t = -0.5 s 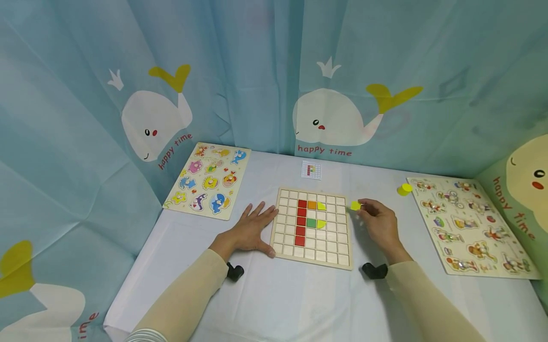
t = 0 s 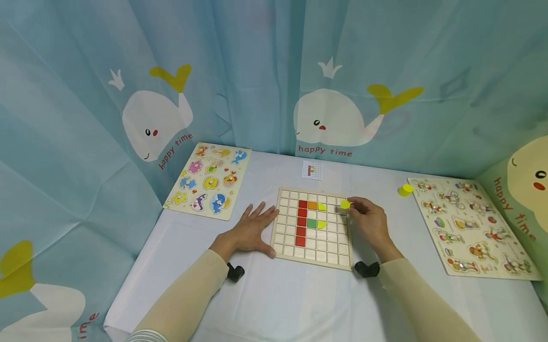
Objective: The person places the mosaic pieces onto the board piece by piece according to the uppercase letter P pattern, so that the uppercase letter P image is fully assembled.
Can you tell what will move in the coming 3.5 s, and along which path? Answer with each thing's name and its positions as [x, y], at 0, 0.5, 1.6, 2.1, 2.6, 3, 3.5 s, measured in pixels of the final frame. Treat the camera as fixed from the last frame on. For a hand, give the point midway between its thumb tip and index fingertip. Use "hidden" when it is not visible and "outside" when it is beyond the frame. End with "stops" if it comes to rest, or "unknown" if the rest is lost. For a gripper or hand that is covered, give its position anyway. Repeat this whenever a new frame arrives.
yellow mosaic tile: [346, 204] [334, 206] [322, 215] [322, 215] [321, 216] [322, 216] hidden
right hand: [360, 205] [348, 206] [336, 215] stops

